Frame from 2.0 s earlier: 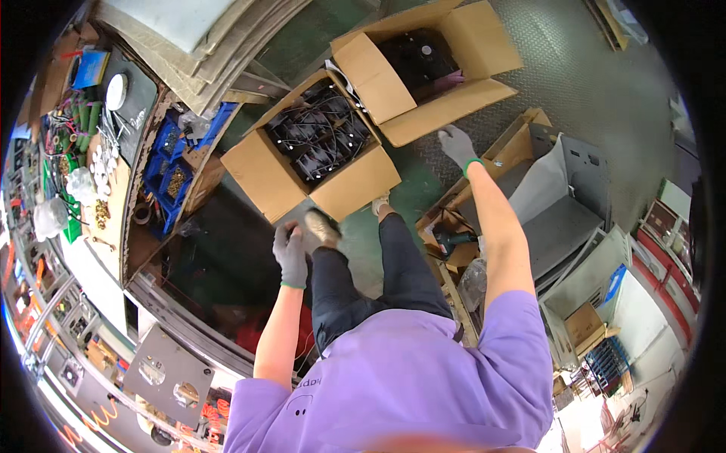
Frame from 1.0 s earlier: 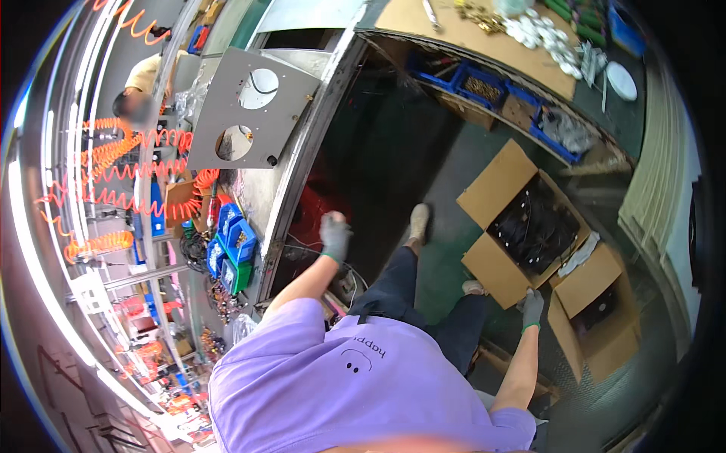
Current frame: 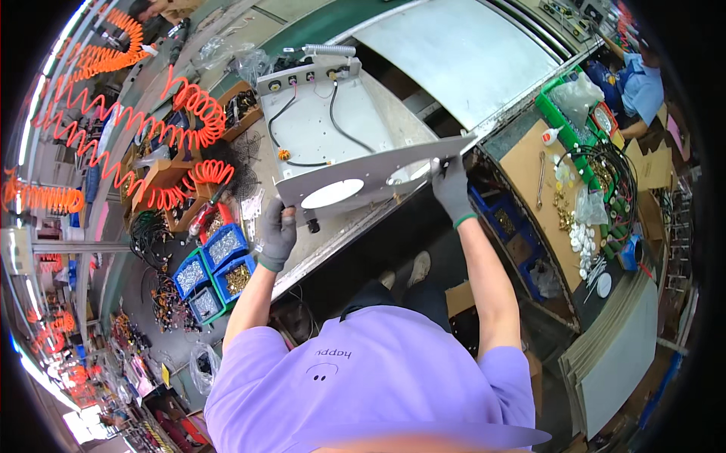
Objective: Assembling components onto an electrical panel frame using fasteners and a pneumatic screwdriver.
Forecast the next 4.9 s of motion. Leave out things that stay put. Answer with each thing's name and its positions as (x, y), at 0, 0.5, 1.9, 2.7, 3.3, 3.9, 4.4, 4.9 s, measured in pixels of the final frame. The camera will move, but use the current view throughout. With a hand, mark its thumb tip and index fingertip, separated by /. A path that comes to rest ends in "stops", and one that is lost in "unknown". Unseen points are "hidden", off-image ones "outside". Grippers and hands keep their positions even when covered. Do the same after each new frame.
gray metal panel frame with two round holes: (346, 164) (364, 141) (607, 123) stops
long steel bolt: hidden hidden hidden (569, 282) (565, 267) (559, 229) (552, 209) (553, 210)
left hand: (291, 207)/(292, 198) (291, 158)/(286, 163) (395, 95)/(389, 80) (577, 244)/(582, 246) (575, 238)/(573, 240) (537, 181)/(542, 179) (555, 185)/(551, 189) (558, 186)/(561, 186)
right hand: (434, 160)/(442, 155) (373, 169)/(376, 167) (579, 300)/(581, 303) (565, 286)/(563, 283) (561, 273)/(559, 270) (556, 243)/(553, 243) (551, 229)/(549, 229) (552, 227)/(547, 228)

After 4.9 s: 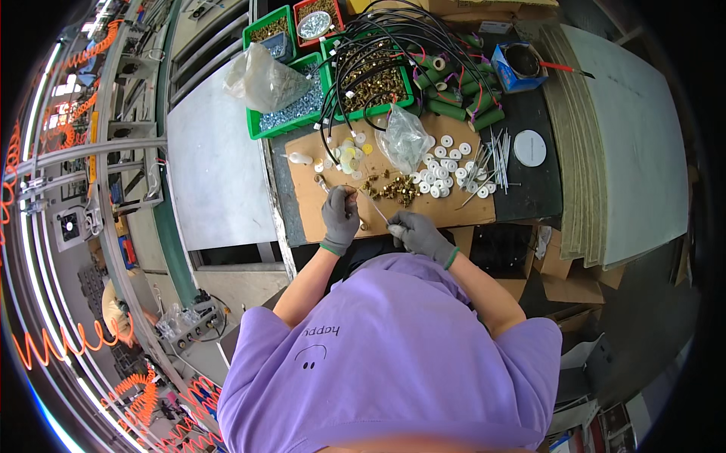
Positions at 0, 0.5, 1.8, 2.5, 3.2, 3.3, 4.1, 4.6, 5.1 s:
long steel bolt: (378, 211) (376, 199) (369, 210) (374, 214) (518, 214) (551, 229) (513, 210) (511, 177) (448, 175)
small yellow washer: (353, 193) (376, 201) (382, 218) (382, 218) hidden hidden hidden hidden hidden
white ceramic end cap: hidden hidden (347, 198) (365, 207) (512, 225) (541, 235) (507, 225) (513, 188) (457, 187)
green tubular resistor with wires: hidden hidden hidden hidden hidden hidden (490, 118) (481, 118) (431, 149)
left hand: (351, 194)/(352, 193) (371, 206)/(370, 205) (343, 191)/(354, 176) (353, 193)/(368, 183) (363, 178)/(358, 173) (401, 190)/(399, 186) (488, 106)/(495, 92) (458, 101)/(475, 99) (408, 149)/(429, 149)
right hand: (393, 227)/(393, 228) (388, 217)/(385, 218) (394, 226)/(394, 225) (389, 227)/(386, 227) (511, 229)/(506, 222) (539, 241)/(534, 233) (508, 232)/(502, 226) (513, 198)/(509, 193) (463, 199)/(462, 192)

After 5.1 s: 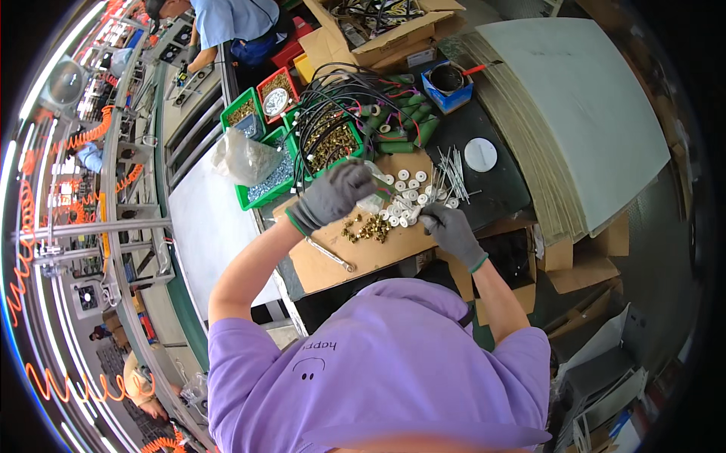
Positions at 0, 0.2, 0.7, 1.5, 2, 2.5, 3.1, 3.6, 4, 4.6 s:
green tubular resistor with wires: (377, 183) (387, 201) (374, 211) (366, 217) (374, 233) (460, 199) (470, 213) (463, 211) (471, 217) (471, 222)
left hand: (359, 189)/(374, 184) (387, 223)/(396, 218) (345, 193)/(343, 179) (340, 204)/(335, 205) (352, 227)/(347, 225) (396, 190)/(395, 185) (344, 205)/(343, 197) (333, 192)/(326, 191) (354, 197)/(359, 185) (415, 176)/(415, 170)
right hand: (424, 220)/(423, 214) (407, 221)/(403, 208) (389, 229)/(380, 214) (368, 238)/(361, 207) (387, 224)/(370, 230) (482, 189)/(460, 204) (490, 202)/(471, 214) (481, 200)/(465, 213) (488, 207)/(472, 219) (490, 213)/(473, 226)

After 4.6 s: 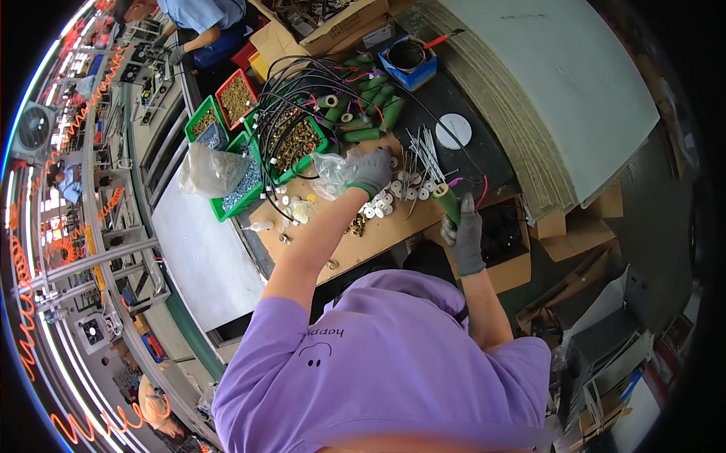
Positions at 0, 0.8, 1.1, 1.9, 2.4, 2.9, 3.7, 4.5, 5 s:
long steel bolt: hidden hidden hidden hidden hidden hidden (244, 408) (227, 418) (234, 424)
green tubular resistor with wires: (449, 205) (386, 189) (347, 208) (303, 72) (102, 140) (240, 367) (250, 404) (224, 406) (226, 411)
white ceramic end cap: hidden (346, 172) (303, 203) (284, 300) (254, 312) (213, 380) (237, 426) (226, 431) (229, 425)
left hand: (387, 161)/(386, 154) (346, 179)/(342, 173) (307, 215)/(299, 209) (285, 308)/(285, 303) (257, 320)/(256, 314) (220, 385)/(216, 383) (245, 430)/(240, 430) (227, 439)/(223, 433) (227, 436)/(224, 430)
right hand: (468, 194)/(452, 209) (397, 173)/(394, 190) (355, 189)/(361, 207) (306, 49)/(318, 88) (74, 110)/(130, 154) (224, 359)/(245, 360) (234, 396)/(254, 402) (207, 402)/(224, 401) (209, 409)/(226, 405)

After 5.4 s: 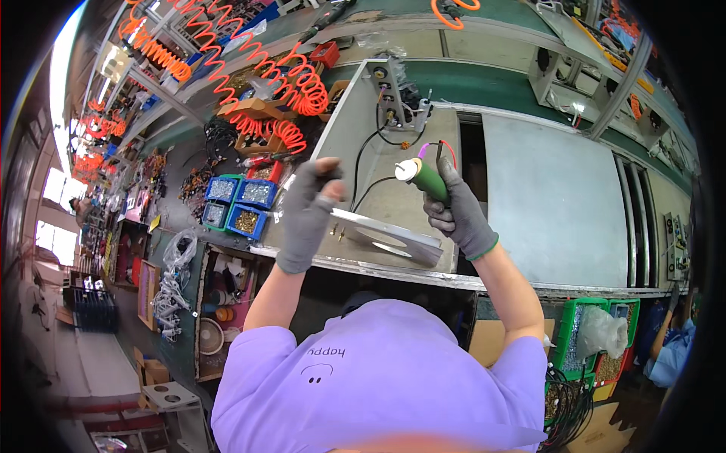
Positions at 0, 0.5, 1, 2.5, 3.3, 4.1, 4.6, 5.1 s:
gray metal panel frame with two round holes: (361, 170) (361, 170) (361, 170) (351, 196) (341, 198) stops
long steel bolt: (400, 168) (364, 170) (386, 177) hidden hidden hidden hidden hidden
green tubular resistor with wires: (429, 181) (389, 178) (408, 181) (344, 224) (339, 229) stops
white ceramic end cap: (406, 170) (368, 169) (391, 178) (325, 219) stops
left hand: (335, 183)/(336, 162) (358, 173)/(360, 155) (268, 188)/(270, 183) (318, 225)/(320, 221) (316, 223)/(322, 216) (320, 232)/(325, 226) (322, 234)/(326, 229) (326, 235)/(328, 230)
right hand: (445, 158)/(426, 186) (399, 151)/(389, 180) (417, 161)/(414, 181) (360, 231)/(352, 224) (364, 238)/(360, 233) (356, 237)/(360, 231) (356, 238)/(361, 232) (364, 236)/(357, 230)

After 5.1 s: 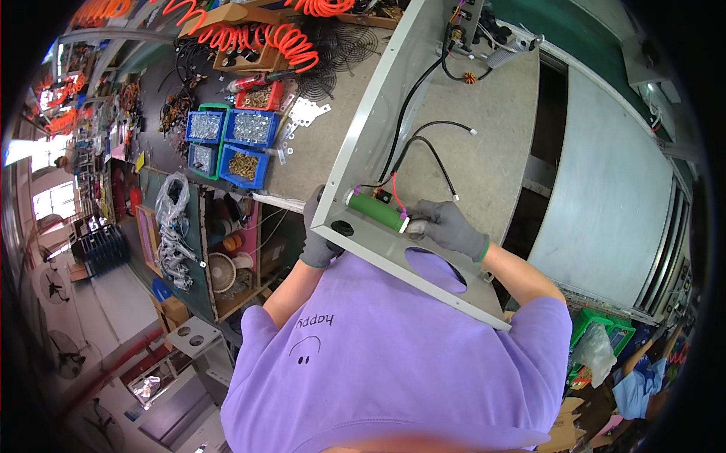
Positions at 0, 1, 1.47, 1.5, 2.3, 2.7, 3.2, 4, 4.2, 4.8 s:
gray metal panel frame with two round holes: (378, 159) (398, 130) stops
white ceramic end cap: (405, 224) (422, 225) (424, 227) (425, 227) hidden hidden hidden (421, 223) stops
green tubular resistor with wires: (377, 212) (399, 213) (405, 218) (406, 218) (433, 221) (432, 218) (427, 218) (400, 213) (398, 210) (392, 207)
left hand: (355, 205)/(356, 195) (257, 127)/(250, 123) (254, 125)/(251, 124) (252, 123)/(249, 122) (347, 188)/(357, 190) (352, 184)/(366, 189) (349, 189)/(363, 189) (351, 190)/(357, 193) (350, 191)/(356, 189) (346, 190)/(357, 186)
right hand: (411, 229)/(400, 211) (422, 228)/(414, 212) (425, 232)/(420, 217) (425, 231)/(420, 217) (435, 228)/(432, 211) (436, 228)/(432, 209) (433, 227)/(427, 209) (423, 224)/(417, 210) stops

